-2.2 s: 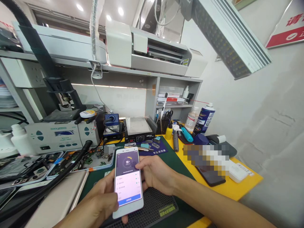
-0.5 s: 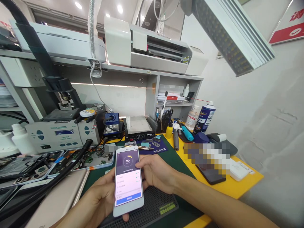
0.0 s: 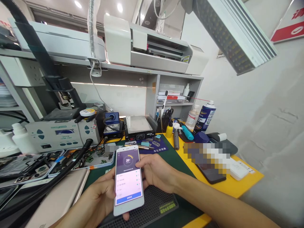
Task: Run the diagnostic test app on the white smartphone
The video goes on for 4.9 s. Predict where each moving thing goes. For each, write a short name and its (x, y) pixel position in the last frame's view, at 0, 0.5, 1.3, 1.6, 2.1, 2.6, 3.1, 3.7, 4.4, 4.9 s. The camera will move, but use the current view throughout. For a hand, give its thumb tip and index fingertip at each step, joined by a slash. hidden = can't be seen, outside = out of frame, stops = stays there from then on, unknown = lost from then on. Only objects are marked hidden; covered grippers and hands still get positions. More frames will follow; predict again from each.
left hand: (120, 192)/(133, 158) (127, 180)/(130, 159) (126, 200)/(126, 157) (123, 193)/(128, 158) (125, 173)/(129, 160) (124, 185)/(137, 171) (123, 184)/(136, 172) (121, 181)/(131, 160) (122, 184)/(134, 160) (122, 186)/(126, 157)
right hand: (136, 167)/(129, 165) (136, 167)/(130, 166) (136, 166)/(129, 166) (136, 166)/(129, 167) (136, 167)/(127, 166) (136, 167)/(128, 167) (137, 168)/(128, 167) (135, 195)/(124, 161) (133, 184)/(125, 164) (134, 183)/(125, 165)

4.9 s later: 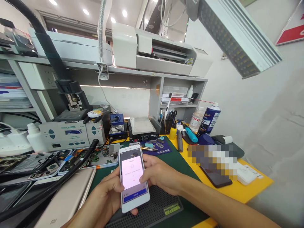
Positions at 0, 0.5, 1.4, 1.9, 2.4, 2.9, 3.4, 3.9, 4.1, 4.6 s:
left hand: (128, 185)/(131, 158) (128, 184)/(132, 160) (126, 180)/(139, 168) (129, 186)/(135, 163) (133, 195)/(134, 162) (127, 191)/(132, 161) (128, 185)/(138, 166) (131, 180)/(138, 168) (131, 172)/(138, 166) (133, 178)/(138, 166)
right hand: (139, 184)/(131, 165) (147, 178)/(131, 167) (146, 173)/(134, 169) (144, 173)/(131, 167) (145, 173)/(132, 168) (144, 174)/(133, 169) (144, 175)/(132, 168) (143, 175)/(135, 169) (143, 175)/(134, 169) (143, 180)/(131, 169)

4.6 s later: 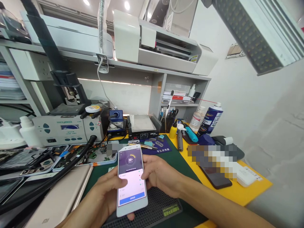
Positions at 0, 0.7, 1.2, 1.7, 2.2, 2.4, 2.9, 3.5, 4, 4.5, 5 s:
left hand: (132, 178)/(137, 165) (131, 172)/(132, 160) (127, 175)/(132, 160) (127, 181)/(135, 167) (129, 182)/(136, 166) (130, 181)/(137, 166) (126, 181)/(136, 164) (125, 179)/(135, 160) (126, 179)/(131, 158) (126, 181)/(132, 159) (126, 181)/(137, 164)
right hand: (143, 180)/(130, 167) (142, 187)/(128, 170) (139, 182)/(128, 169) (142, 180)/(129, 169) (142, 179)/(130, 168) (142, 179)/(131, 169) (143, 185)/(129, 169) (141, 195)/(128, 166) (139, 204)/(128, 163) (138, 199)/(126, 161) (138, 188)/(129, 165)

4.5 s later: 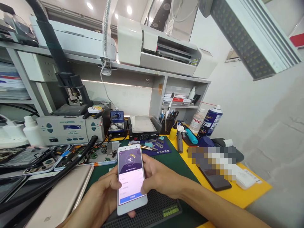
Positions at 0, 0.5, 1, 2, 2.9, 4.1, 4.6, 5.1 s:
left hand: (126, 181)/(132, 160) (126, 181)/(137, 164) (123, 179)/(137, 166) (122, 178)/(137, 164) (130, 182)/(134, 159) (130, 179)/(131, 160) (131, 177)/(132, 161) (128, 179)/(131, 160)
right hand: (138, 198)/(126, 161) (138, 188)/(130, 165) (137, 203)/(130, 159) (137, 187)/(129, 162) (139, 181)/(129, 164) (142, 182)/(129, 164) (140, 181)/(128, 164) (140, 179)/(129, 164)

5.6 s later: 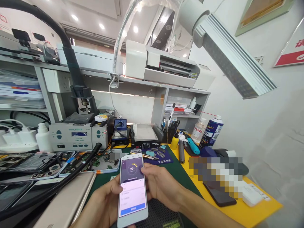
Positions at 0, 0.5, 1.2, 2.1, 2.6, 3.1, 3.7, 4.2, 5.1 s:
left hand: (129, 184)/(135, 168) (128, 187)/(139, 173) (129, 187)/(136, 172) (130, 194)/(136, 171) (129, 198)/(138, 173) (131, 195)/(136, 172) stops
right hand: (140, 170)/(131, 174) (140, 169)/(132, 174) (139, 191)/(130, 173) (140, 197)/(130, 174) (136, 205)/(130, 173) (136, 201)/(130, 173) (136, 201)/(130, 174) (137, 202)/(130, 174) (139, 183)/(129, 173)

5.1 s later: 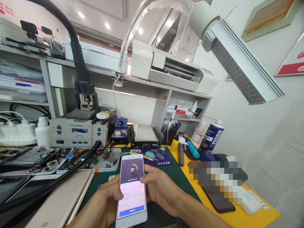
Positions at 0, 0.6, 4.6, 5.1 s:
white smartphone: (132, 191) (132, 190) (133, 179) (133, 180)
right hand: (140, 183)/(129, 173) (139, 176)/(129, 174) (138, 192)/(131, 172) (140, 189)/(129, 171)

